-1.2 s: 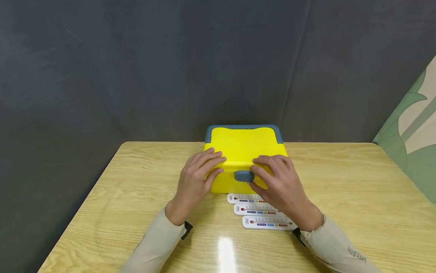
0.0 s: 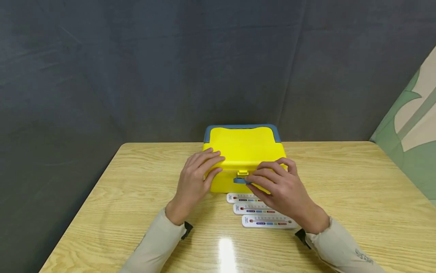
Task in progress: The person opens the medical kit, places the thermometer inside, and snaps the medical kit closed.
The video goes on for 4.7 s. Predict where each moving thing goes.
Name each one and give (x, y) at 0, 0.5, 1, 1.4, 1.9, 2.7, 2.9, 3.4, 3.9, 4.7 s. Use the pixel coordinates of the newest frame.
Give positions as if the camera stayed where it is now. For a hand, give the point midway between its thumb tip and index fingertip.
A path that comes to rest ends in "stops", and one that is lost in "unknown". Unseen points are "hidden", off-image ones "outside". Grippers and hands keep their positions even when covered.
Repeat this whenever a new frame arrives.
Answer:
left hand: (228, 165) (228, 165) (228, 165) (227, 165) (225, 166) (209, 162) (210, 162) (210, 162) (210, 159) (206, 159)
right hand: (252, 184) (251, 191) (251, 191) (251, 191) (254, 188) (286, 160) (288, 162) (282, 164) (282, 165) (287, 152)

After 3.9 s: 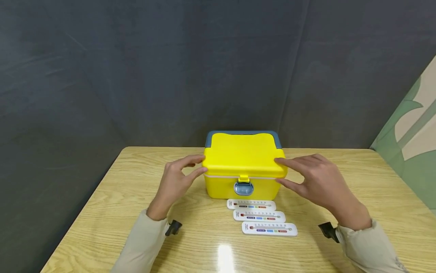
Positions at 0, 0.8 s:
right hand: (282, 171) (287, 158)

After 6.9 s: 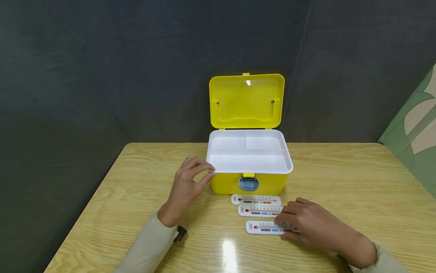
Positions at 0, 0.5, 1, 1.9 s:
white thermometer: (275, 227) (274, 228) (273, 222) (276, 207)
right hand: (282, 231) (281, 230) (280, 224) (282, 206)

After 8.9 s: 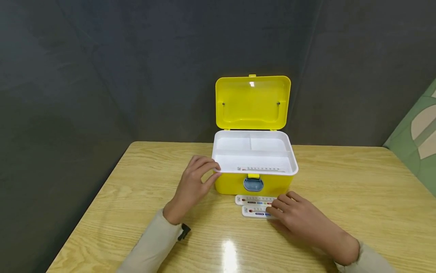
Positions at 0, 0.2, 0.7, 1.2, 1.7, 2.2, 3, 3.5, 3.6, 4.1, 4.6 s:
white thermometer: (268, 212) (269, 212) (268, 213) (268, 216) (269, 216) (269, 216) (269, 209) (266, 209) (266, 209) (267, 206) (271, 202)
right hand: (276, 217) (274, 218) (275, 218) (275, 221) (274, 218) (275, 218) (275, 209) (273, 209) (272, 209) (273, 206) (279, 202)

